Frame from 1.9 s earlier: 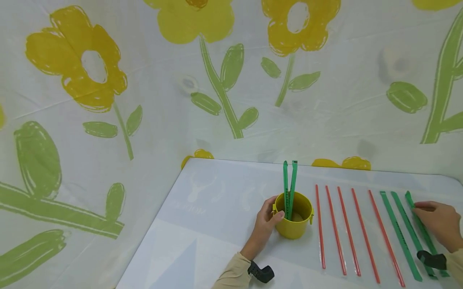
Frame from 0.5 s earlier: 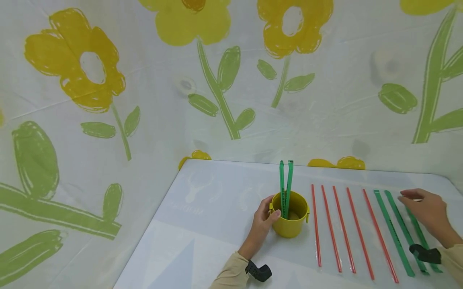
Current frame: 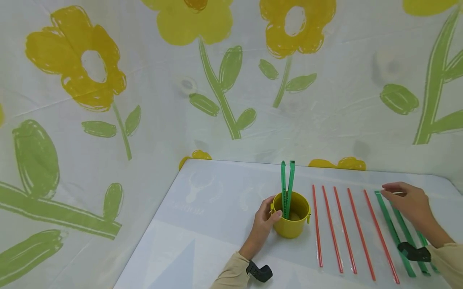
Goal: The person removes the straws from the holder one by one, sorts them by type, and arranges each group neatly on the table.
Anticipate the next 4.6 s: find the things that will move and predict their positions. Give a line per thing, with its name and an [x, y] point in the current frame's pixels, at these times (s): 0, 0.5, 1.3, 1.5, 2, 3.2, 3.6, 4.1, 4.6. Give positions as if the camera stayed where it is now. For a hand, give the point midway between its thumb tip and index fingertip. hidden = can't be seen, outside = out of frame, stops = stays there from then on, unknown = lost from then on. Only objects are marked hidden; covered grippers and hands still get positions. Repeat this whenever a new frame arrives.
green wrapped straw: [290, 190] [290, 190] [290, 190] [290, 190] [290, 190] [295, 187] [300, 183] [309, 178] [327, 170]
right hand: [383, 189] [362, 186] [331, 183] [323, 183] [304, 180] [296, 176] [305, 170] [318, 160] [337, 154]

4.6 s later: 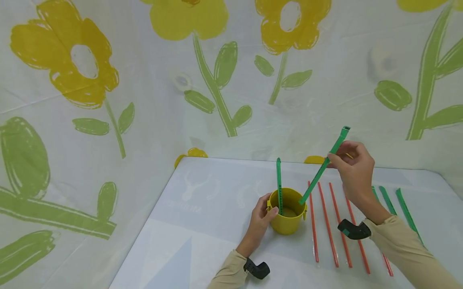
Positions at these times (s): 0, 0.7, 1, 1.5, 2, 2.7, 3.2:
green wrapped straw: [323, 166] [357, 166] [367, 170] [382, 175] [390, 182] [404, 190] [412, 196]
right hand: [333, 151] [369, 150] [379, 153] [392, 158] [403, 163] [418, 169] [423, 173]

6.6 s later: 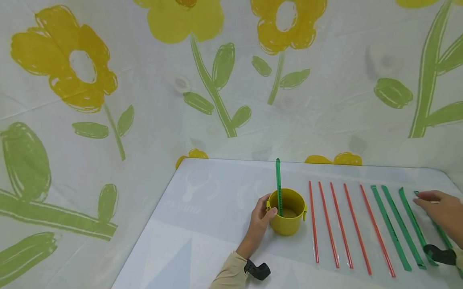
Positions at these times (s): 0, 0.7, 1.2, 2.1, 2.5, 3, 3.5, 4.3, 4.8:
right hand: [422, 200] [390, 182] [372, 178] [340, 175] [329, 176] [315, 177] [297, 177] [278, 183] [273, 183]

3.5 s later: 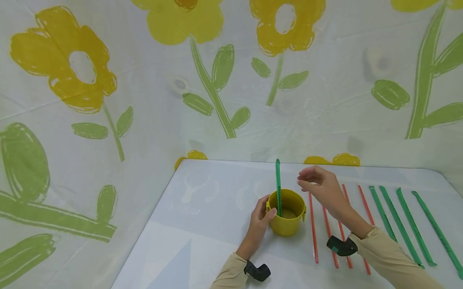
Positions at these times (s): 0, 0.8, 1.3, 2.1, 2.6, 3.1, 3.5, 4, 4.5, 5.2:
green wrapped straw: [279, 188] [276, 188] [273, 188] [289, 182] [303, 171] [320, 163] [334, 162] [350, 166] [366, 168] [395, 171]
right hand: [297, 178] [277, 183] [273, 183] [290, 171] [307, 159] [326, 152] [340, 152] [356, 154] [373, 155] [398, 158]

